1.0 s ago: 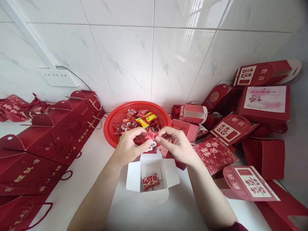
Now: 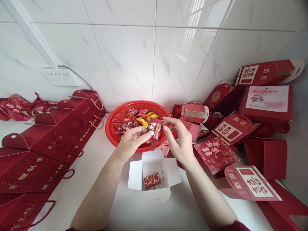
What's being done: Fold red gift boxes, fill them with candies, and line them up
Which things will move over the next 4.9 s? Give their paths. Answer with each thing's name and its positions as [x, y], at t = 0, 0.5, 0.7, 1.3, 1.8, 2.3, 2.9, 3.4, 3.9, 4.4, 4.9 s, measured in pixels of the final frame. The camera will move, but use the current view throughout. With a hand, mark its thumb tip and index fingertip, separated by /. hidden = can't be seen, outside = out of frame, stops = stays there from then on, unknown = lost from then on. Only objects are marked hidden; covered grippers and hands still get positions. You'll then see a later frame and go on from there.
red gift box with white interior and gold lettering: [154, 176] [154, 176] [154, 176] [154, 176] [153, 179] [155, 180] [153, 179] [162, 176] stops
dark red candy packet with white label: [155, 129] [150, 131] [146, 136] [155, 149] hidden hidden hidden [156, 173] stops
left hand: [154, 133]/[155, 137] [146, 126]/[150, 138] [149, 133]/[148, 136] [149, 143]/[147, 143] [146, 158]/[145, 167] [147, 162]/[147, 165] [144, 165]/[144, 168] [138, 134]/[132, 143] [137, 135]/[134, 140] [137, 135]/[134, 140] [140, 129]/[140, 129]
right hand: [165, 128]/[163, 119] [157, 135]/[153, 134] [150, 144]/[147, 141] [162, 152]/[158, 147] [159, 165]/[152, 164] unknown

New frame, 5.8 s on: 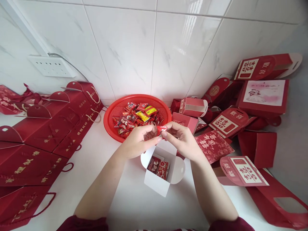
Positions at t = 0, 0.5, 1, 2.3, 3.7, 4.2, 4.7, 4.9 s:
red gift box with white interior and gold lettering: [161, 167] [161, 167] [161, 167] [161, 167] [158, 174] [154, 173] [150, 180] [144, 176]
small red wrapped candy: [162, 130] [160, 133] [159, 133] [160, 159] hidden hidden hidden hidden
right hand: [163, 132]/[162, 133] [161, 136]/[160, 136] [162, 133]/[160, 133] [192, 152]/[188, 146] [166, 175]/[160, 158] [158, 178]/[156, 165] [166, 177]/[161, 172] [169, 174]/[165, 169]

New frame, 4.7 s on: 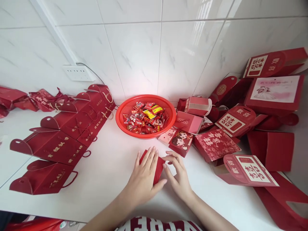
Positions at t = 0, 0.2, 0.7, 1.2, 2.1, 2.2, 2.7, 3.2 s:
red gift box with white interior and gold lettering: [153, 166] [147, 162] [143, 152] [137, 153] [129, 154] [128, 154] [116, 152] [106, 163]
left hand: [164, 179]/[161, 154] [148, 173]/[160, 156] [146, 155]/[141, 138] [135, 164]/[144, 152] [129, 160]/[132, 147] [128, 159]/[132, 147] [109, 144]/[114, 139] [96, 158]/[100, 146]
right hand: [167, 165]/[163, 161] [170, 163]/[166, 158] [171, 162]/[169, 158] [171, 161]/[168, 158] [170, 162]/[166, 160] stops

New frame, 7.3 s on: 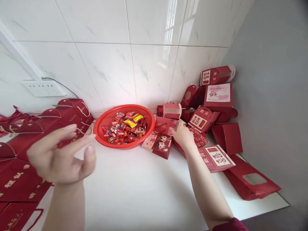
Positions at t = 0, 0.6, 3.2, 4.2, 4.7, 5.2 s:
red gift box with round emblem: [189, 96] [189, 96] [145, 161] [146, 168] [144, 167] [142, 168]
left hand: [93, 144]/[91, 138] [138, 145]/[142, 144] [124, 136]/[131, 125] [135, 164]/[133, 175] [130, 169]/[125, 175] [131, 170]/[125, 172]
right hand: [172, 128]/[177, 123] [181, 118]/[182, 115] [157, 141]/[150, 141] [152, 163]/[156, 169] [152, 157]/[160, 163] [150, 162]/[159, 176]

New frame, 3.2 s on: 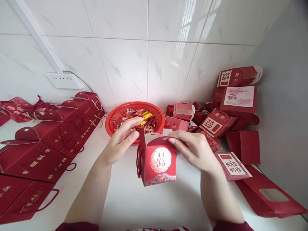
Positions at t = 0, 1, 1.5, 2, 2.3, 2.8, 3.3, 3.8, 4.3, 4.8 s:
red gift box with round emblem: [158, 159] [155, 165] [152, 164] [149, 165] [150, 165] [153, 171] [162, 160] [199, 93] [203, 103] [203, 103]
pinkish-red gift box with window strip: [183, 112] [183, 112] [183, 112] [183, 112] [183, 112] [183, 112] [183, 112] [183, 112] [184, 110] [194, 105]
left hand: [139, 132]/[145, 121] [145, 160]/[142, 170] [138, 164]/[133, 170] [139, 165]/[133, 166] [141, 163]/[143, 163] [154, 186]/[153, 179] [132, 165]/[133, 154] [141, 164]/[146, 162] [142, 164]/[147, 162] [130, 159]/[135, 157]
right hand: [171, 140]/[164, 139] [162, 162]/[165, 168] [161, 155]/[167, 162] [158, 160]/[167, 175] [157, 161]/[167, 175] [159, 168]/[170, 179] [180, 161]/[175, 159] [205, 94]/[206, 90] [190, 112]/[190, 114] [220, 102]/[216, 92]

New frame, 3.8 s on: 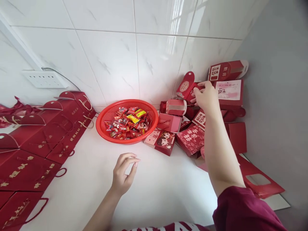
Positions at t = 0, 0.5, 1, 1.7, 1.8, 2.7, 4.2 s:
red gift box with round emblem: [190, 89] [194, 98] stops
pinkish-red gift box with window strip: [176, 108] [176, 107] [183, 102] [143, 176] [144, 175] [142, 175] [141, 166]
left hand: [134, 164]/[139, 162] [136, 163]/[141, 161] [123, 160]/[127, 157] [141, 176]/[130, 170] [137, 175]/[131, 170] [129, 176]/[120, 187] [138, 182]/[133, 183]
right hand: [196, 89]/[196, 86] [182, 109]/[182, 110] [208, 97]/[205, 87] [142, 161]/[139, 159] [139, 170]/[139, 156] [154, 158]/[159, 161] [151, 180]/[151, 182]

